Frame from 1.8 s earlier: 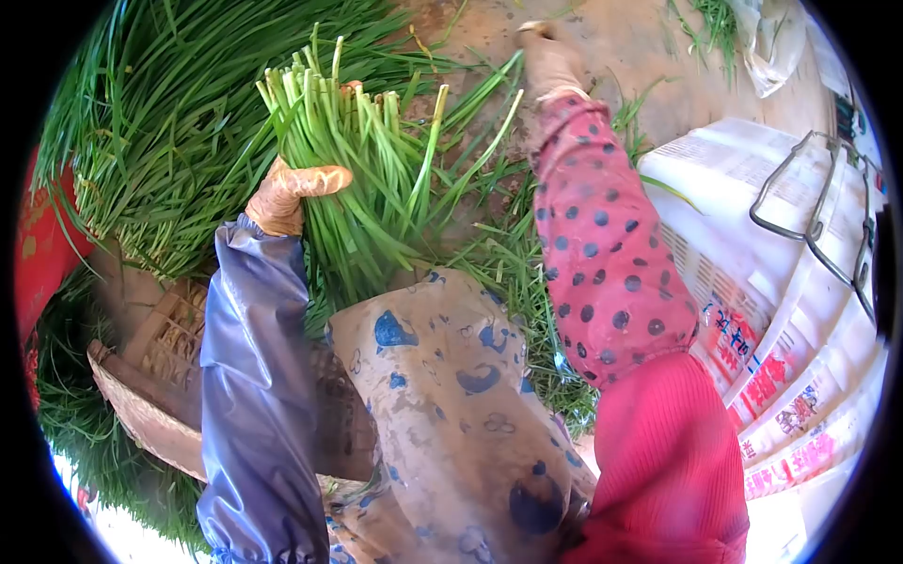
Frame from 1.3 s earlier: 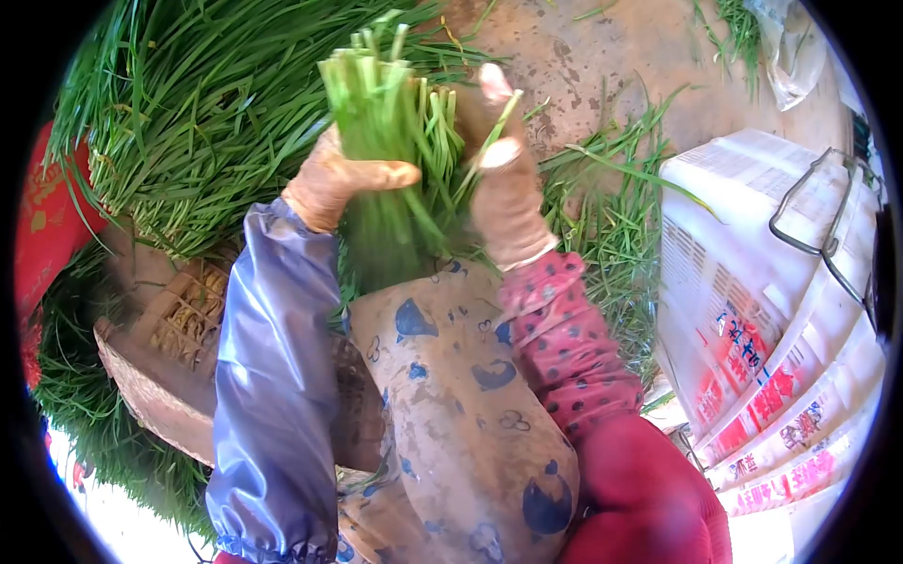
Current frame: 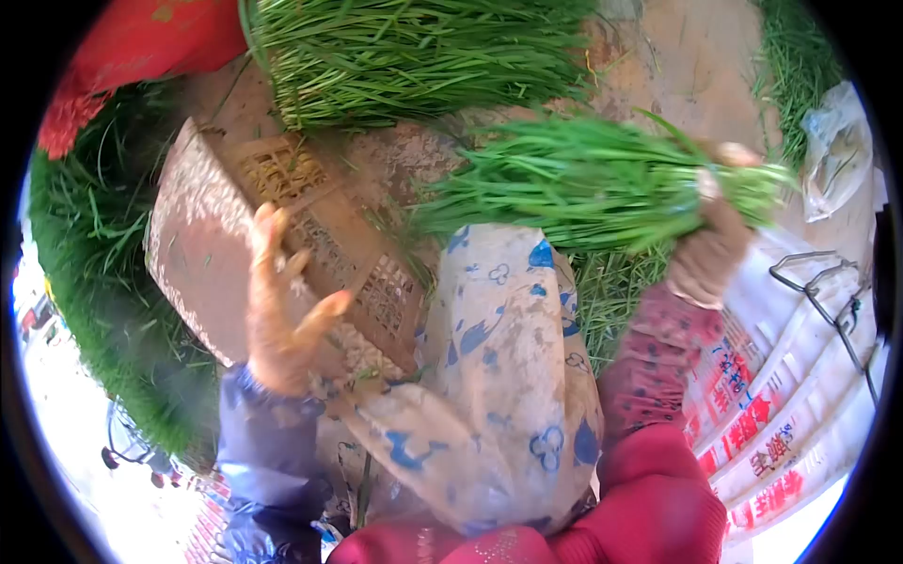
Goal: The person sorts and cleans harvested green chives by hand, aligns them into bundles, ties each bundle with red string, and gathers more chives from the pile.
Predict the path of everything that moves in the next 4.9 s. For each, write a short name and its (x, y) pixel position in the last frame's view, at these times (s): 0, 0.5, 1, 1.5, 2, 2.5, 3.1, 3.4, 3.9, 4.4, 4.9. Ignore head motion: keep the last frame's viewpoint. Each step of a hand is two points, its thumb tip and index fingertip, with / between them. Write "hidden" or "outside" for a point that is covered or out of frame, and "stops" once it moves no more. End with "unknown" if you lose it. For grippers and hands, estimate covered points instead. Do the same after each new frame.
bunch of green chives: (593, 186) (634, 352) outside outside (257, 532) (211, 533) (266, 433) (255, 455) (262, 424) (234, 481) (114, 486)
left hand: (354, 302)/(268, 215) (284, 479)/(241, 431) outside outside (247, 534)/(251, 527) (231, 528)/(230, 514) (246, 430)/(261, 424) (239, 452)/(250, 445) (243, 433)/(246, 396) (248, 493)/(249, 478) (244, 520)/(211, 497)
right hand: (702, 177)/(727, 149) (868, 249)/(872, 231) outside outside outside outside/(198, 530) (305, 404)/(312, 373) (284, 378)/(285, 356) (265, 444)/(258, 414) (299, 517)/(296, 483) (190, 536)/(131, 492)

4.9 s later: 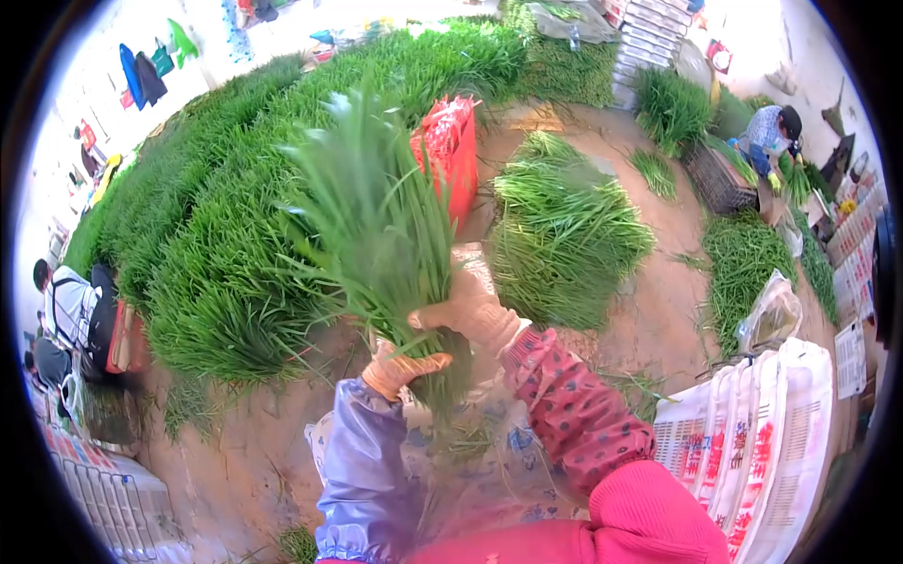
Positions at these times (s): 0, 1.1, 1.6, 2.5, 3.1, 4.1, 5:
bunch of green chives: (388, 254) (344, 250) (367, 310) (435, 398) (535, 435) (517, 470) (496, 421)
left hand: (445, 360)/(437, 334) (418, 359)/(353, 301) (437, 427)/(494, 396) (447, 421)/(473, 406) (492, 496)/(516, 469) (480, 519)/(488, 507) (475, 472)/(492, 453)
right hand: (418, 320)/(425, 268) (385, 291)/(391, 242) (418, 341)/(416, 317) (496, 474)/(479, 446) (636, 352)/(621, 345) (647, 380)/(655, 370) (625, 420)/(623, 409)

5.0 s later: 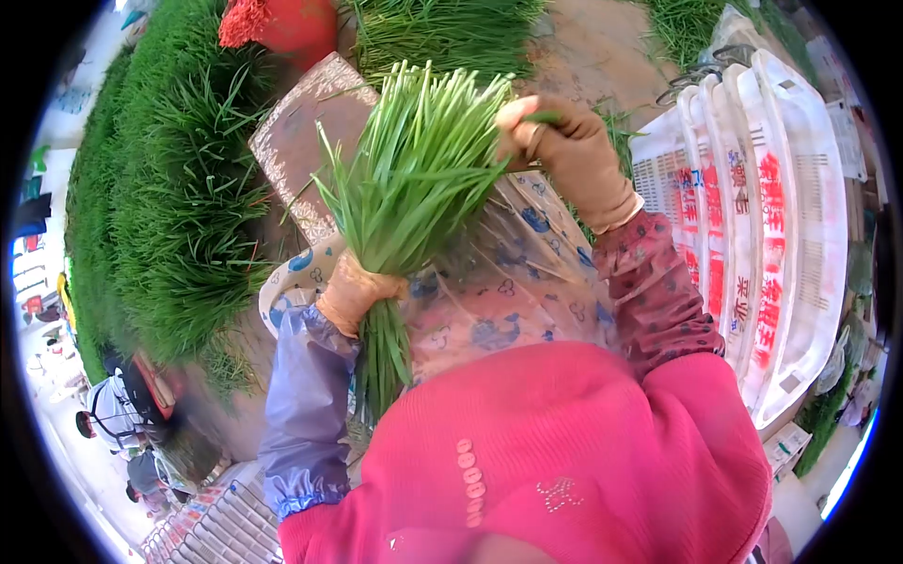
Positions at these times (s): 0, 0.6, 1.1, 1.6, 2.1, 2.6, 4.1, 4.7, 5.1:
bunch of green chives: (399, 211) (402, 205) (399, 218) (402, 222) (398, 218) (377, 206) (386, 213) (430, 226) (437, 234)
left hand: (404, 280)/(413, 250) (402, 261)/(415, 238) (395, 280)/(411, 255) (378, 308)/(392, 281) (380, 304)/(389, 281) (385, 280)/(390, 252) (387, 277)/(394, 251) (405, 300)/(404, 265) (401, 296)/(396, 246)
right hand: (515, 147)/(501, 132) (670, 92)/(666, 87) (465, 135)/(464, 122) (646, 86)/(642, 88) (537, 99)/(529, 85) (453, 177)/(452, 182) (453, 149)/(454, 134) (593, 68)/(582, 73) (534, 134)/(533, 109)

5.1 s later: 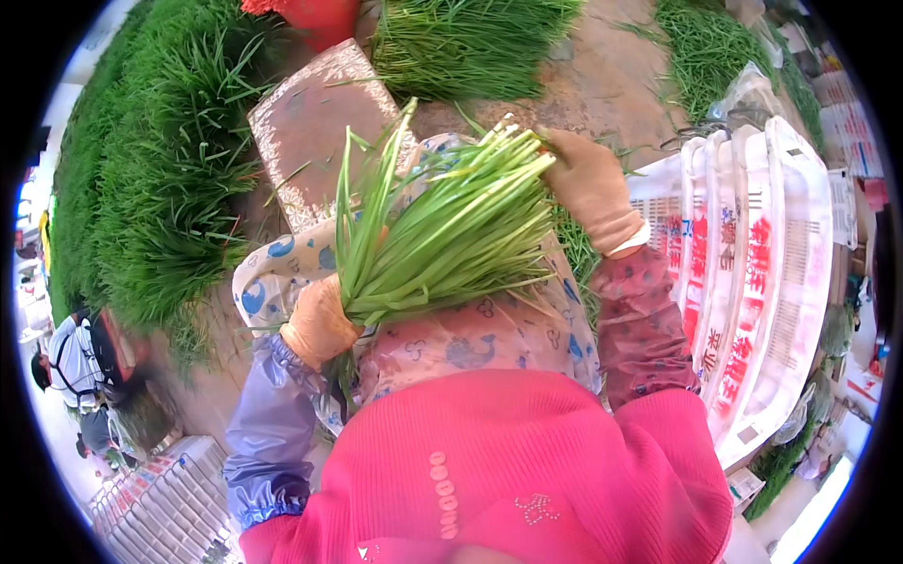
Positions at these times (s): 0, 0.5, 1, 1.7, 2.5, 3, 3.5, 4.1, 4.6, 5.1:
bunch of green chives: (423, 247) (422, 258) (406, 211) (395, 246) (375, 269) (305, 275) (259, 272) (240, 281) (274, 286) (280, 289)
left hand: (378, 304)/(380, 253) (366, 307)/(370, 276) (305, 229)/(377, 200) (300, 241)/(396, 235) (278, 259)/(339, 257) (217, 299)/(252, 271) (193, 307)/(224, 270) (212, 304)/(178, 264) (245, 343)/(232, 307) (261, 329)/(243, 306)
right hand: (538, 164)/(542, 138) (475, 207)/(459, 170) (617, 102)/(600, 103) (498, 171)/(500, 156) (386, 169)/(402, 172) (473, 202)/(454, 193) (522, 186)/(516, 150) (360, 282)/(317, 264) (431, 207)/(419, 205) (317, 240)/(325, 209)

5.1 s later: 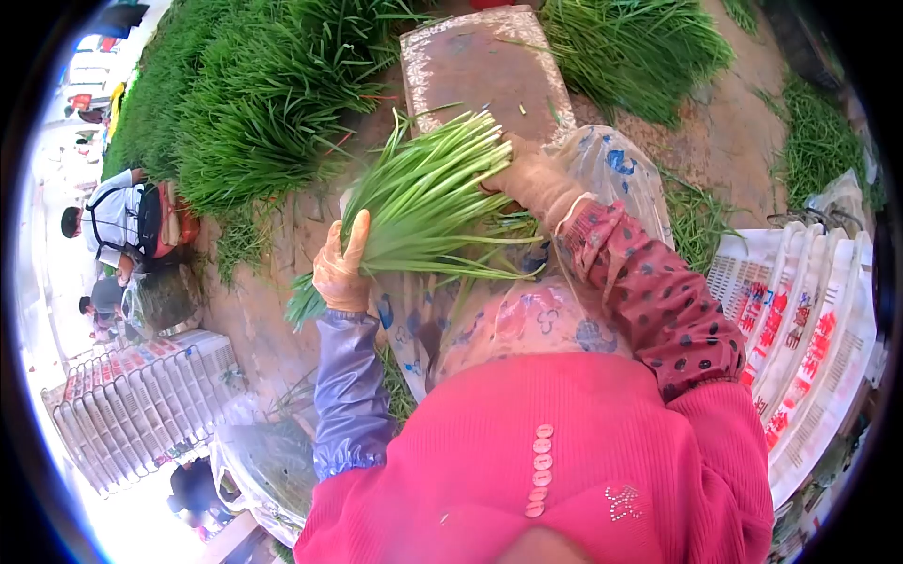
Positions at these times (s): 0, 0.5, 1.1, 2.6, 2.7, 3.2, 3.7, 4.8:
bunch of green chives: (406, 211) (405, 217) (401, 243) (378, 263) (373, 238) (362, 214) stops
left hand: (364, 246)/(361, 214) (355, 246)/(374, 213) (328, 259)/(368, 237) (298, 279)/(307, 248) (298, 261)/(294, 231) (347, 293)/(343, 254) (354, 292)/(348, 251) (355, 293)/(354, 258)
right hand: (477, 175)/(488, 150) (486, 171)/(488, 165) (623, 134)/(631, 130) (424, 167)/(439, 201) (473, 205)/(448, 191) (543, 124)/(528, 132) (490, 226)/(474, 185) (426, 192)/(440, 221)

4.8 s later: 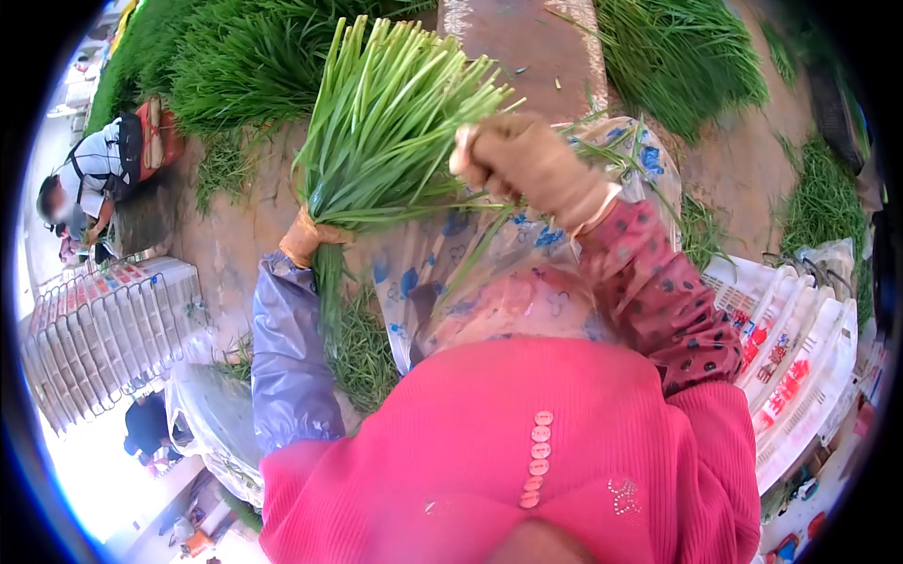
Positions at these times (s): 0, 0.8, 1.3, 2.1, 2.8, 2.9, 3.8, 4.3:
bunch of green chives: (374, 148) (380, 141) (317, 182) (333, 8) (450, 128) (472, 169) (497, 215) (494, 212)
left hand: (348, 237)/(353, 199) (351, 227)/(353, 190) (314, 168)/(343, 90) (272, 27)/outside (320, 156)/(404, 64) (352, 211)/(418, 141) (428, 281)/(455, 234) (464, 239)/(453, 89)
right hand: (466, 141)/(472, 176) (502, 172)/(500, 166) (458, 134)/(451, 128) (495, 132)/(482, 136) (474, 59)/(442, 71) (478, 66)/(447, 80) (482, 90)/(452, 110) (504, 83)/(466, 104)

